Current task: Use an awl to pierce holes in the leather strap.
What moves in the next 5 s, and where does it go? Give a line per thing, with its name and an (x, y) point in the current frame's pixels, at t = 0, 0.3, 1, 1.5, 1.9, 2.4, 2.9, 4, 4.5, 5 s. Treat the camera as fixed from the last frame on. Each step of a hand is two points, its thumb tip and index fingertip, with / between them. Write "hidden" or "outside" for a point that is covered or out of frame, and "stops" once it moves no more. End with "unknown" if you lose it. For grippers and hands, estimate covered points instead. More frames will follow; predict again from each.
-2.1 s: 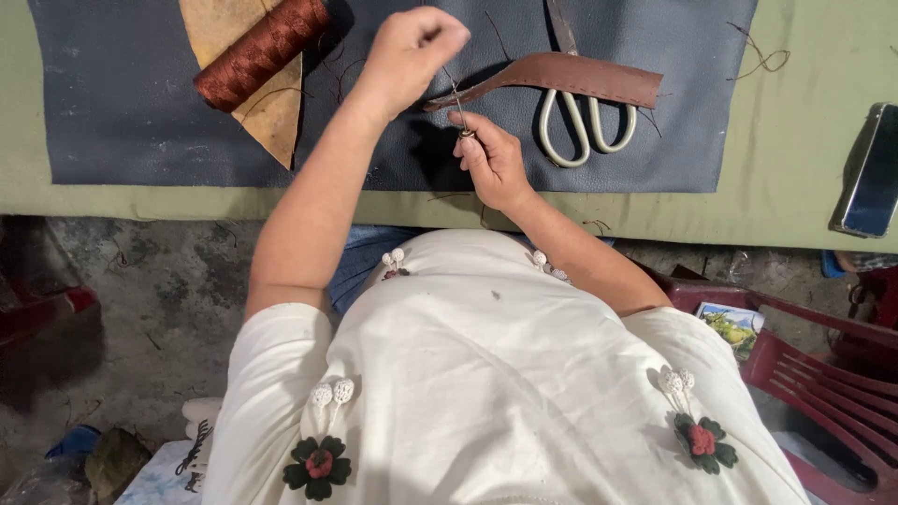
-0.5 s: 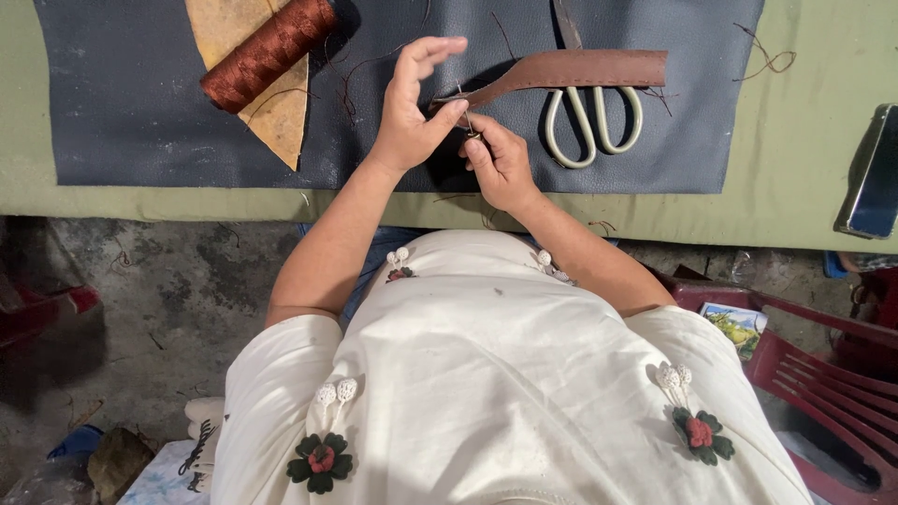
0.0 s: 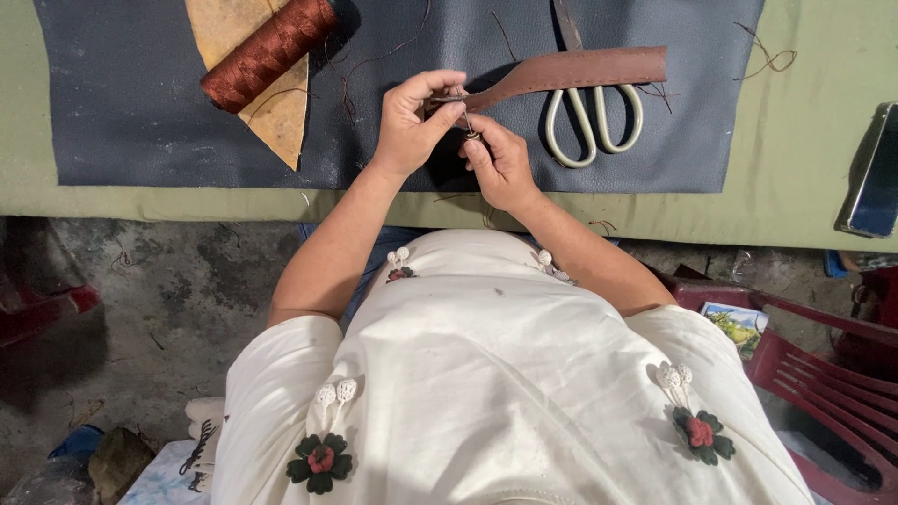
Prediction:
brown leather strap: (547, 72) (547, 71) (539, 65) (536, 69) (528, 75) (531, 78) (529, 79) (530, 70) (527, 68) (532, 60)
wooden-handled awl: (473, 136) (473, 135) (459, 116) (468, 113) (460, 122) (464, 120) (461, 122) (453, 115) (457, 108) (473, 84)
left hand: (461, 104)/(463, 78) (459, 99)/(468, 94) (433, 53)/(450, 56) (436, 48)/(449, 50) (427, 47)/(444, 57) (427, 51)/(443, 59) (426, 44)/(439, 56) (421, 43)/(423, 53) (421, 41)/(420, 56) (424, 46)/(438, 49)
right hand: (471, 142)/(456, 119) (471, 142)/(456, 119) (451, 117)/(441, 88) (465, 126)/(463, 79) (457, 124)/(442, 94) (461, 136)/(458, 87) (459, 127)/(441, 98) (447, 109)/(435, 72) (446, 113)/(439, 72) (460, 81)/(452, 78)

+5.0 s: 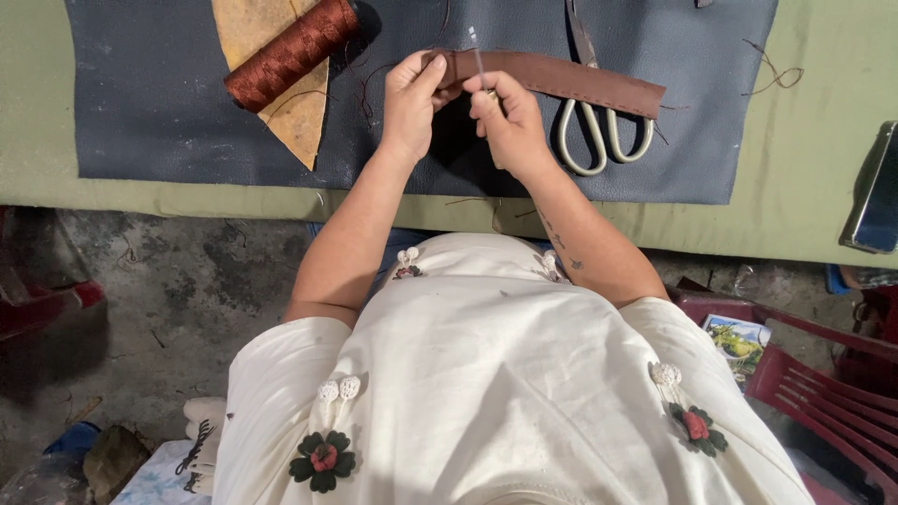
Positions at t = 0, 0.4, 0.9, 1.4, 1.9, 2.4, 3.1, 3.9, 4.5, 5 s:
brown leather strap: (547, 74) (551, 72) (540, 75) (462, 103) (467, 132) (528, 95) (417, 62) (413, 72) (415, 79) (401, 80)
wooden-handled awl: (490, 95) (510, 87) (653, 97) (746, 98) (537, 123) (600, 92) (543, 110) (539, 114) stops
left hand: (443, 58)/(456, 61) (449, 61)/(458, 65) (443, 60)/(453, 62) (367, 29)/(378, 31) (497, 83)/(514, 57) (486, 169)/(509, 112) (499, 94)/(503, 72) (496, 80)/(498, 85) (496, 107)/(504, 90) (498, 98)/(490, 81)
right hand: (477, 92)/(469, 89) (497, 84)/(488, 75) (678, 52)/(673, 32) (773, 76)/(779, 52) (509, 129)/(505, 87) (588, 59)/(591, 63) (529, 80)/(525, 85) (521, 93)/(518, 92) (516, 97)/(514, 99) (509, 100)/(509, 98)

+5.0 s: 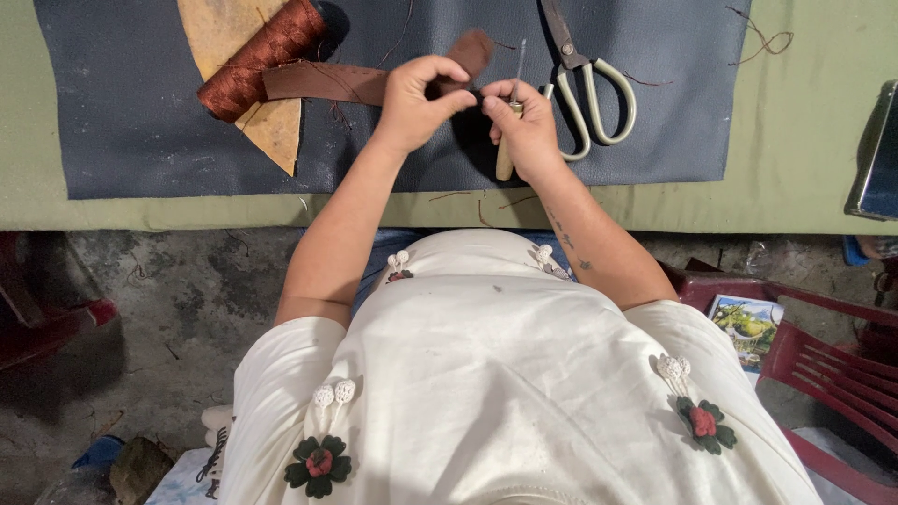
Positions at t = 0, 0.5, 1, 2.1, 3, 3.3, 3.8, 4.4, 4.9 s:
brown leather strap: (375, 87) (356, 85) (356, 85) (356, 75) (361, 72) (365, 78) (369, 82) (375, 82) (380, 72)
wooden-handled awl: (512, 112) (472, 121) (471, 122) (471, 125) (471, 125) (476, 118) stops
left hand: (474, 97)/(464, 81) (445, 70)/(436, 61) (431, 61)/(443, 51) (444, 77)/(451, 68) (451, 85)/(459, 69) (457, 80)/(457, 50) (444, 73)/(444, 67) (443, 73)/(445, 69) (459, 62)/(449, 26)
right hand: (486, 98)/(486, 96) (459, 128)/(464, 97) (463, 128)/(462, 95) (463, 132)/(459, 97) (463, 131)/(459, 95) (468, 122)/(468, 86) (469, 133)/(464, 93) (470, 124)/(465, 84) (465, 123)/(464, 80)

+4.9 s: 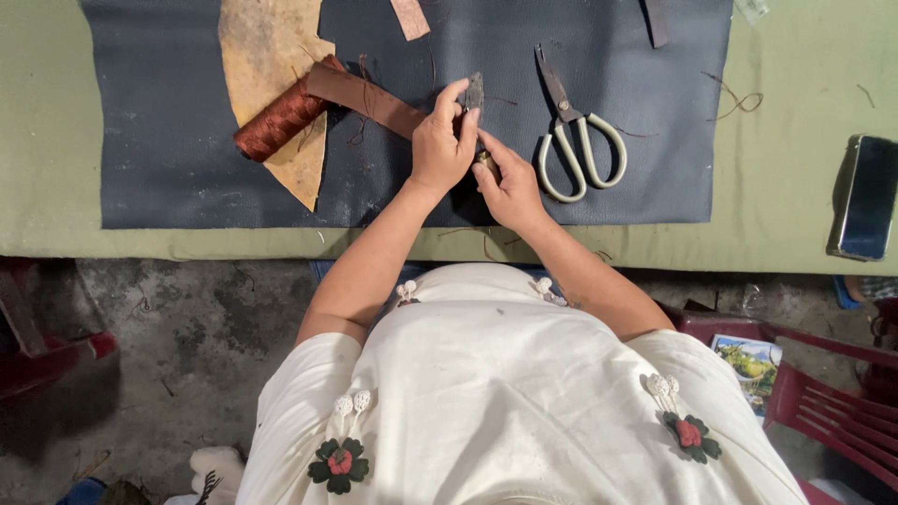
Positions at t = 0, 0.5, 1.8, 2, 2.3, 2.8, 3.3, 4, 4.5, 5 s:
brown leather strap: (403, 119) (402, 119) (429, 107) (421, 106) (415, 101) (410, 89) (439, 129) (392, 112) (405, 133) (400, 133)
wooden-handled awl: (484, 159) (480, 156) (491, 158) (494, 158) (496, 160) (497, 158) (508, 151) (490, 158) stops
left hand: (472, 113)/(465, 83) (469, 108)/(473, 98) (482, 128)/(482, 102) (477, 130)/(478, 108) (474, 127)/(475, 130) (482, 97)/(487, 106) (241, 45)/(235, 68) (423, 116)/(441, 113) (476, 127)/(477, 104) (472, 123)/(471, 118)
right hand: (478, 164)/(477, 128) (477, 165)/(476, 128) (484, 164)/(488, 128) (485, 163)/(488, 133) (487, 165)/(488, 137) (487, 163)/(489, 135) (499, 153)/(501, 129) (480, 163)/(478, 142) stops

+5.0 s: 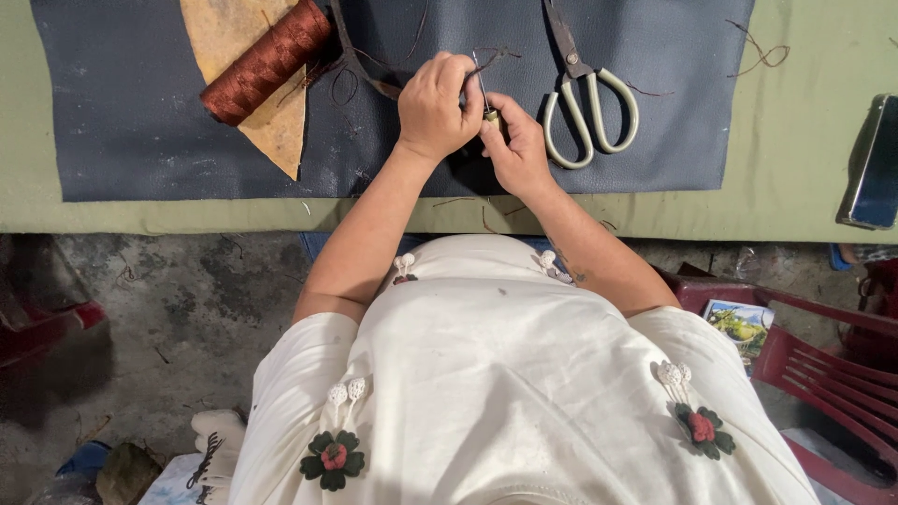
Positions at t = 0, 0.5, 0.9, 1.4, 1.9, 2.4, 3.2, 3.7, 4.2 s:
wooden-handled awl: (491, 118) (490, 118) (489, 118) (489, 119) (496, 120) (501, 130) (507, 139) stops
left hand: (470, 78)/(469, 71) (470, 78)/(469, 74) (468, 75)/(470, 72) (468, 76)/(468, 78) (468, 68)/(467, 77) (466, 68)/(464, 79) (468, 77)/(467, 87) (468, 81)/(469, 90) (463, 81)/(459, 89)
right hand: (483, 119)/(476, 99) (482, 122)/(477, 98) (481, 125)/(482, 95) (479, 127)/(479, 90) (483, 127)/(481, 79) (487, 137)/(485, 90) (502, 143)/(485, 109) (500, 149)/(491, 106) (502, 145)/(485, 112)

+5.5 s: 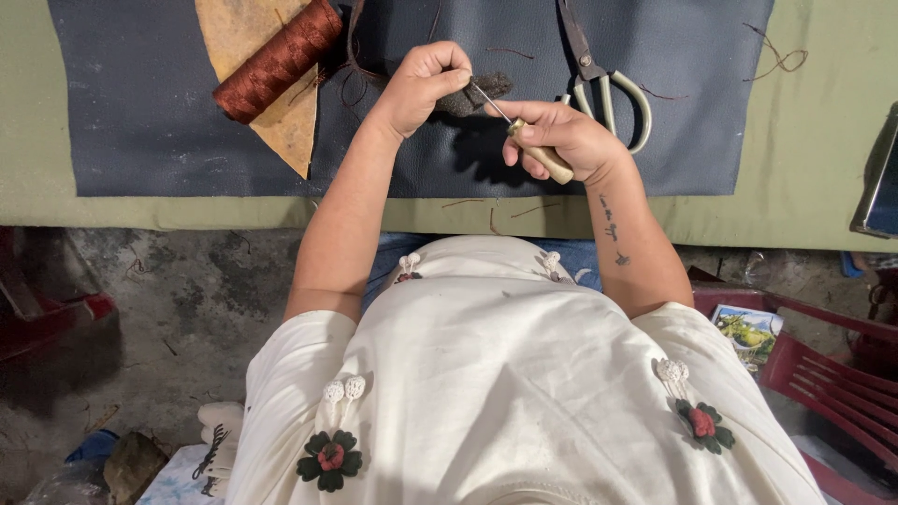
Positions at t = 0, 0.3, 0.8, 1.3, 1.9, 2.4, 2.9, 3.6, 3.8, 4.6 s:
brown leather strap: (379, 80) (376, 79) (374, 81) (380, 80) (377, 72) (323, 106) (290, 155) (359, 97) (395, 91) (497, 139)
wooden-handled awl: (521, 130) (514, 137) (500, 114) (503, 117) (508, 127) (464, 126) (424, 124) (640, 107) (623, 111) (559, 115)
left hand: (470, 75)/(462, 84) (468, 80)/(460, 89) (461, 55)/(457, 66) (468, 57)/(466, 71) (467, 74)/(460, 82) (413, 86)/(420, 85) (367, 97)/(372, 101) (427, 58)/(431, 67) (482, 57)/(482, 68) (537, 102)/(533, 92)
right hand: (523, 134)/(489, 109) (518, 139)/(484, 116) (494, 124)/(478, 86) (487, 115)/(478, 77) (495, 127)/(472, 91) (450, 137)/(444, 110) (411, 129)/(399, 117) (656, 60)/(665, 22) (602, 86)/(602, 59) (516, 112)/(519, 106)

